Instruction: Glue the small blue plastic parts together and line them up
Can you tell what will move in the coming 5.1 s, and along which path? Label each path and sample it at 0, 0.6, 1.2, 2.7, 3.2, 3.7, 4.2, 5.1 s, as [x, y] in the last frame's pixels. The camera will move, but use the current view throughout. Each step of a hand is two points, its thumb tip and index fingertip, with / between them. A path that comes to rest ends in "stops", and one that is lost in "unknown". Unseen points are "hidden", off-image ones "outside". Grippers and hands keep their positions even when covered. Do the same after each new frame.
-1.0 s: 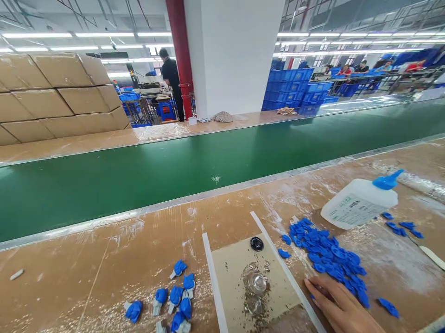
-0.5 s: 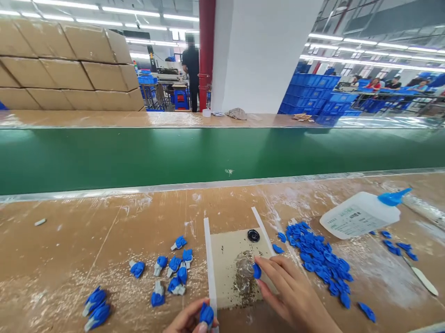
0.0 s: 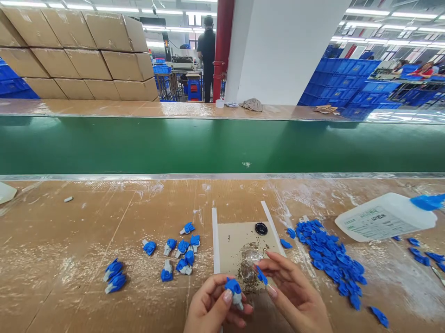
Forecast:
blue and grey plastic body: hidden [249, 290] [142, 302] [128, 272] stops
blue and grey plastic body: [167, 273] [167, 273] [167, 273] [187, 289] [233, 315] [234, 309] [192, 311] hidden
flat blue plastic cover: [261, 276] [255, 289] hidden hidden hidden hidden hidden hidden
flat blue plastic cover: [285, 243] [285, 243] [284, 246] [258, 263] [249, 308] [239, 309] hidden hidden
right hand: [269, 281]/[269, 254] [261, 300]/[259, 272] [290, 250]/[284, 244] [264, 272]/[256, 255] [260, 312]/[252, 282] [246, 319]/[245, 294] [296, 248]/[288, 237] [296, 243]/[289, 236]

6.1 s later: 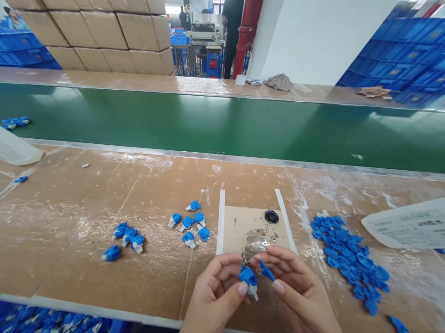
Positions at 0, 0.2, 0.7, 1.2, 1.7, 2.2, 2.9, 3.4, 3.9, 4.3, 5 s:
blue and grey plastic body: [248, 279] [252, 280] [238, 276] [158, 250] [149, 246] stops
blue and grey plastic body: [188, 239] [188, 239] [188, 239] [188, 239] [191, 240] [200, 259] [232, 277] [248, 286] [242, 280] [204, 269] [170, 267]
flat blue plastic cover: hidden hidden hidden hidden [309, 256] [307, 259] [268, 251] [262, 278] [243, 280] hidden hidden
left hand: [249, 281]/[245, 262] [251, 282]/[247, 271] [250, 284]/[236, 276] [160, 260]/[163, 246] [190, 248]/[190, 236] [200, 268]/[204, 256] [245, 293]/[234, 258] [252, 284]/[249, 270] [255, 289]/[245, 272] [200, 275]/[205, 261] [173, 226]/[176, 216]
right hand: [272, 280]/[268, 252] [270, 289]/[267, 256] [263, 297]/[254, 273] [317, 229]/[314, 225] [317, 265]/[307, 254] [309, 263]/[307, 249] [273, 259]/[272, 237] [271, 285]/[266, 259] [247, 297]/[244, 277] [341, 263]/[335, 254] [328, 268]/[324, 257]

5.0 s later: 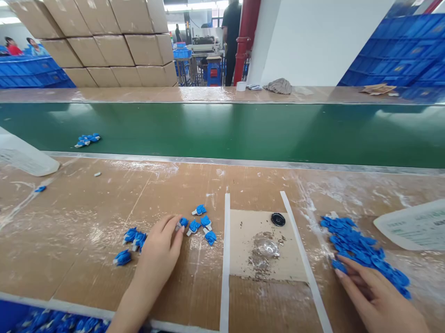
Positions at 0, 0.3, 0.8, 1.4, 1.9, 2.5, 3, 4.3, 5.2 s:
blue and grey plastic body: [180, 269] [162, 268] stops
blue and grey plastic body: [183, 222] [178, 219] [199, 264] [233, 285] [249, 271] [251, 276] [201, 265] hidden [162, 253]
blue and grey plastic body: [193, 227] [193, 227] [193, 227] [193, 227] [193, 227] [193, 227] [193, 227] [177, 234] [257, 282]
flat blue plastic cover: [339, 266] [334, 262] [307, 256] [273, 248] [271, 269] [255, 276] hidden hidden hidden
flat blue plastic cover: hidden hidden hidden hidden hidden hidden hidden [326, 278] [277, 273]
left hand: [181, 230]/[183, 220] [184, 222]/[185, 215] [209, 267]/[202, 254] [234, 288]/[237, 277] [246, 266]/[240, 260] [254, 273]/[248, 268] [205, 274]/[209, 264] [179, 236]/[179, 229] [256, 279]/[249, 260]
right hand: [341, 272]/[337, 262] [350, 273]/[340, 258] [356, 290]/[330, 272] [279, 253]/[270, 232] [279, 276]/[278, 243] [259, 289]/[261, 262] [345, 265]/[335, 253] [337, 296]/[320, 275] [284, 279]/[281, 247]

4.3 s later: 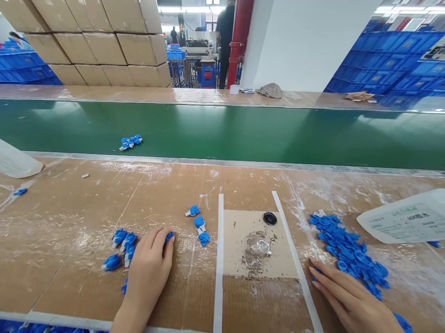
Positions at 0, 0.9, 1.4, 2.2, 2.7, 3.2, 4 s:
blue and grey plastic body: [169, 237] [249, 281] [253, 284] [162, 239] [156, 240] stops
blue and grey plastic body: [204, 238] [204, 238] [204, 238] [204, 238] [209, 239] [203, 247] [239, 271]
flat blue plastic cover: [314, 274] [269, 272] [258, 285] hidden hidden hidden hidden
flat blue plastic cover: hidden hidden hidden [335, 259] [312, 277] [293, 265] [264, 248]
left hand: [171, 239]/[171, 232] [248, 278]/[241, 260] [252, 280]/[246, 262] [164, 253]/[171, 242] [208, 245]/[210, 234] [202, 249]/[204, 244] [238, 266]/[241, 258]
right hand: [324, 291]/[309, 272] [275, 276]/[272, 245] [261, 296]/[263, 264] [338, 262]/[326, 252] [324, 282]/[312, 273] [337, 306]/[305, 282] [266, 251]/[260, 241]

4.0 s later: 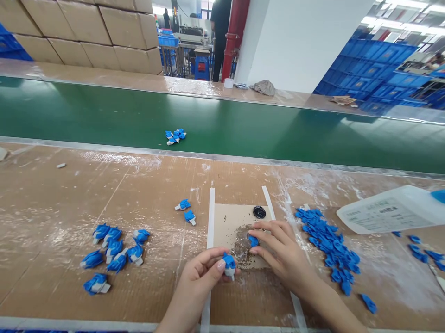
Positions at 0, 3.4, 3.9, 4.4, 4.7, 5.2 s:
bunch of blue and grey plastic parts: hidden [188, 199] [188, 199] [193, 201] [185, 209] [168, 216]
bunch of blue and grey plastic parts: [112, 255] [124, 237] hidden hidden hidden hidden
pile of flat blue plastic covers: [329, 244] [329, 244] [329, 244] [329, 244] [333, 229] [321, 212]
left hand: [228, 260]/[230, 251] [144, 243]/[153, 222] [3, 321]/[25, 305] [209, 197]/[211, 179] [190, 207]/[198, 194] [174, 245]/[186, 224]

